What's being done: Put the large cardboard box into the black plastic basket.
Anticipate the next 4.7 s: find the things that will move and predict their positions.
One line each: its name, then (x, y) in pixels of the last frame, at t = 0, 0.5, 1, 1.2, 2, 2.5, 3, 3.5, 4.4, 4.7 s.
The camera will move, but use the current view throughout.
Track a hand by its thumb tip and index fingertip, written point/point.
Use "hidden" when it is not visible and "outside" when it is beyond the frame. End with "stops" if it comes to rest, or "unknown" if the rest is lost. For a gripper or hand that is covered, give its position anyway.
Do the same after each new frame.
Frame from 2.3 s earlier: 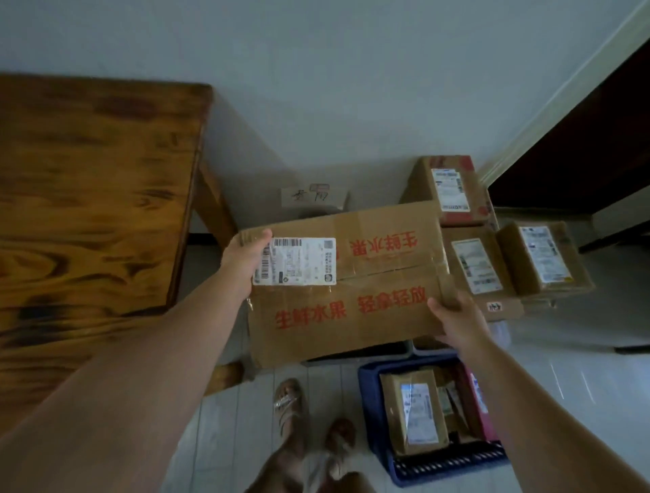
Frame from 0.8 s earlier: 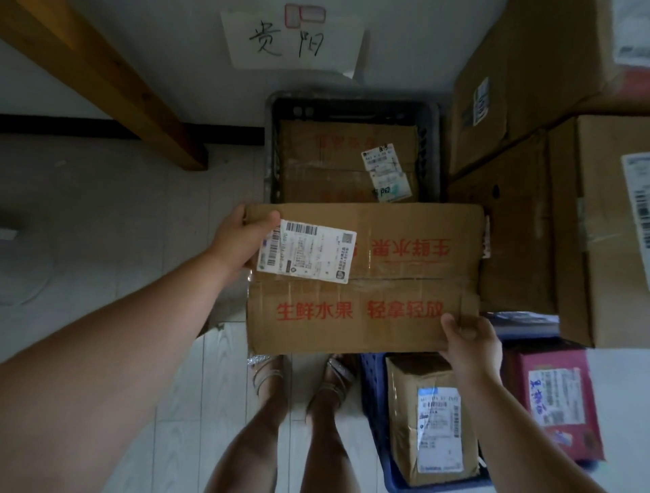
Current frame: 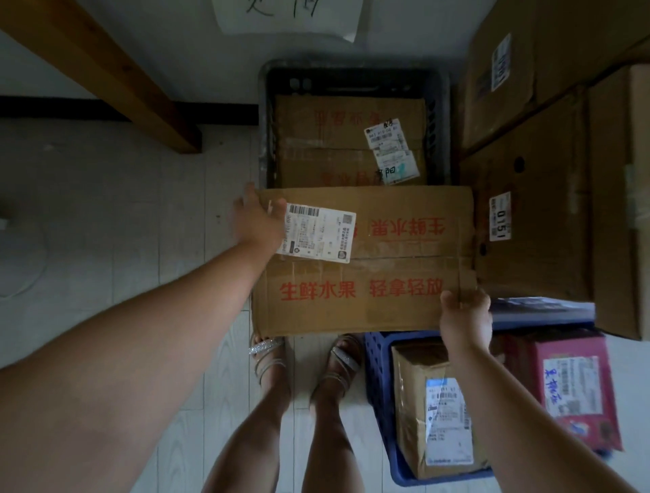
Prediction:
left hand: (283, 197)/(253, 182) (325, 264)/(316, 209) (328, 262)/(317, 210) (329, 249)/(313, 187) unknown
right hand: (445, 291)/(474, 291) (371, 298)/(398, 255) (380, 295)/(397, 254) (382, 277)/(405, 235) unknown

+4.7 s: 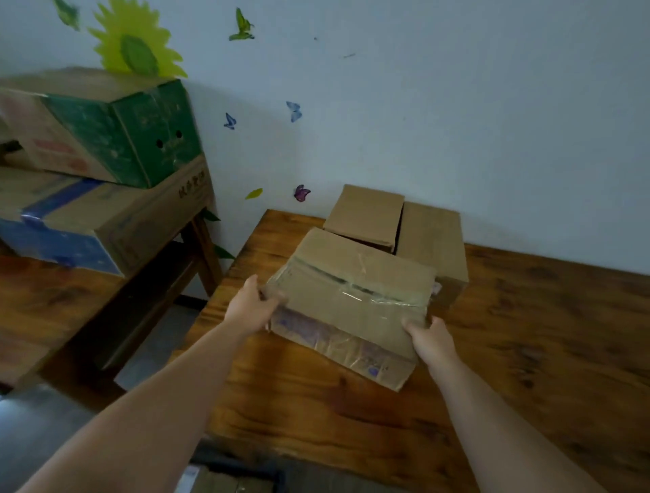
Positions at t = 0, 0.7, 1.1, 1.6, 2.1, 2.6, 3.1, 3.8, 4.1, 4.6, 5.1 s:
wide taped cardboard box with handwriting: (350, 305) (367, 312) (382, 311) (368, 330) (405, 314) (553, 371) outside outside outside outside outside
left hand: (283, 291)/(255, 274) (281, 278)/(283, 268) (299, 281)/(295, 260) (281, 255)/(280, 271) (311, 274)/(324, 273) (465, 328)/(465, 325) outside outside outside outside outside
right hand: (404, 317)/(427, 319) (449, 302)/(446, 305) (478, 301)/(477, 304) (470, 305)/(456, 290) (500, 320)/(501, 302) outside outside outside outside outside outside

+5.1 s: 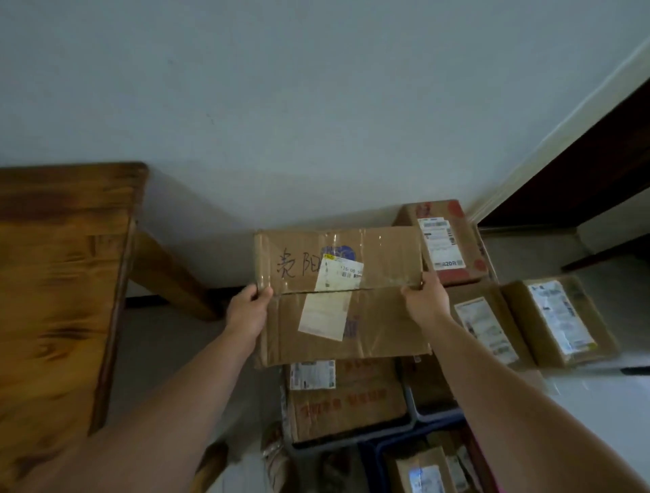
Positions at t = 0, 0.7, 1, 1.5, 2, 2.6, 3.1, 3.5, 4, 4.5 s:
wide taped cardboard box with handwriting: (341, 295) (328, 304) (328, 309) (326, 305) (329, 310) (329, 310) (329, 310) hidden hidden hidden
left hand: (266, 284)/(273, 286) (281, 304)/(284, 307) (281, 310)/(285, 313) (286, 304)/(283, 306) (289, 293)/(274, 288) (293, 459)/(235, 369) unknown
right hand: (407, 285)/(413, 275) (363, 302)/(374, 289) (364, 309)/(371, 299) (361, 305)/(377, 287) (361, 292)/(381, 270) (437, 421)/(456, 352) unknown

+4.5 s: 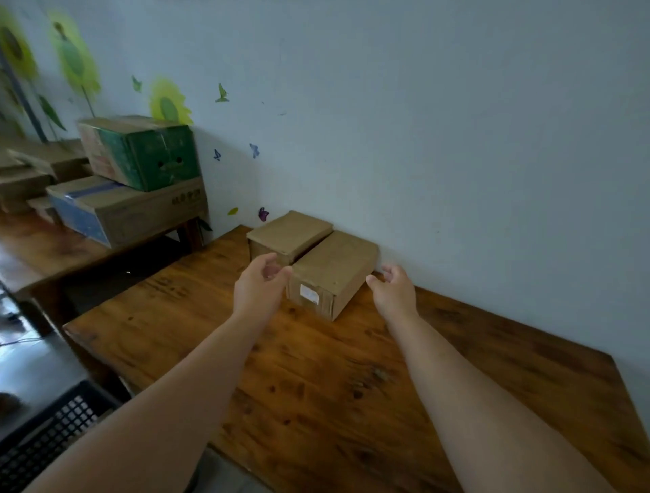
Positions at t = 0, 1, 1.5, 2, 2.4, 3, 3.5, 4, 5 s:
long cardboard box with red-marked label: (333, 272) (333, 274) (332, 270) (334, 253) (332, 269) (313, 278) (322, 261) (326, 258) (519, 478)
left hand: (287, 264)/(273, 249) (295, 278)/(295, 278) (296, 260)/(296, 254) (299, 218)/(306, 216) (298, 249)/(307, 217) (286, 211)/(300, 230) (287, 247)/(300, 244) (288, 251)/(301, 246) (447, 456)/(461, 407)
right hand: (370, 273)/(383, 261) (331, 284)/(348, 293) (341, 262)/(352, 268) (343, 239)/(363, 239) (353, 222)/(359, 236) (320, 243)/(352, 232) (328, 241)/(357, 248) (326, 268)/(349, 262) outside

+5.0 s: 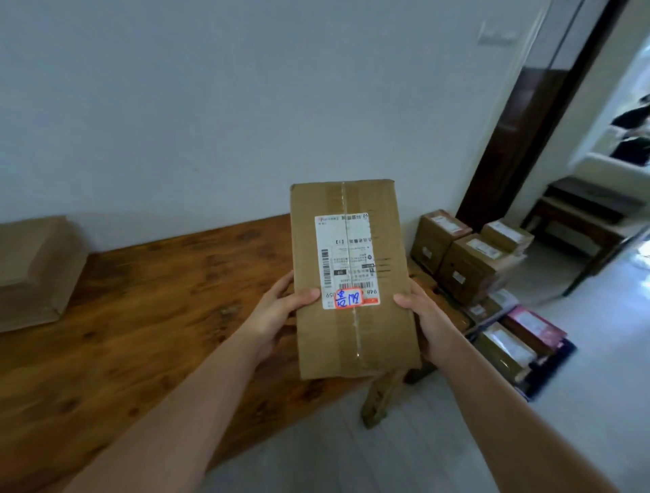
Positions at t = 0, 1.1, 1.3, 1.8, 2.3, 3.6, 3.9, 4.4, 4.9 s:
long cardboard box with red-marked label: (352, 280) (493, 219) (501, 213) (463, 226) (441, 276) (436, 311) stops
left hand: (320, 295)/(307, 272) (491, 209)/(477, 199) (499, 194)/(484, 190) (448, 218)/(432, 229) (411, 261)/(402, 270) (415, 298)/(409, 305) (434, 274)/(420, 283) (488, 238)/(467, 242) (502, 208)/(477, 209)
right hand: (388, 300)/(382, 273) (535, 199)/(522, 197) (536, 198)/(527, 196) (491, 217)/(489, 217) (469, 262)/(470, 271) (450, 302)/(450, 309) (461, 273)/(460, 278) (508, 242)/(499, 254) (522, 204)/(504, 214)

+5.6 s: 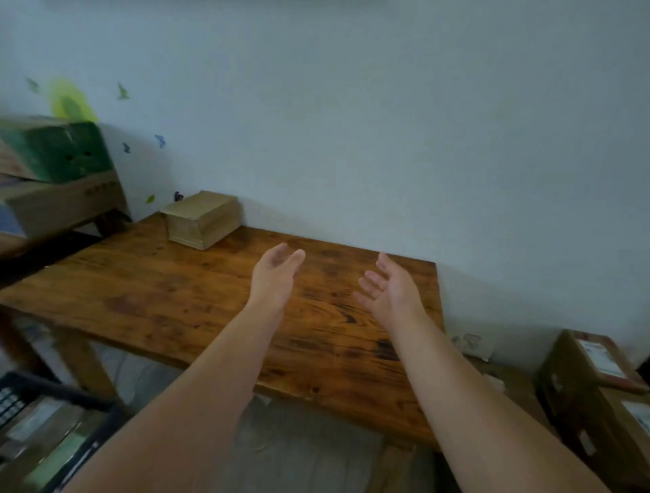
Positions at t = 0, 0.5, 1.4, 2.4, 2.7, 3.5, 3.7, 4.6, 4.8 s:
small cardboard box with blue-white label: (202, 219) (202, 219) (202, 219) (203, 221) (187, 210) (162, 209) (160, 206) (170, 220) (180, 219)
left hand: (299, 251)/(287, 243) (200, 234)/(193, 231) (143, 197)/(141, 198) (156, 212)/(158, 211) (139, 194)/(138, 191) (114, 173)/(112, 177) (108, 167)/(121, 170) (117, 184)/(117, 191) (123, 184)/(121, 190)
right hand: (373, 258)/(372, 267) (266, 235)/(270, 243) (193, 193)/(203, 203) (187, 215)/(200, 216) (173, 196)/(190, 201) (133, 195)/(160, 187) (134, 179)/(160, 183) (162, 192)/(166, 193) (168, 195)/(174, 191)

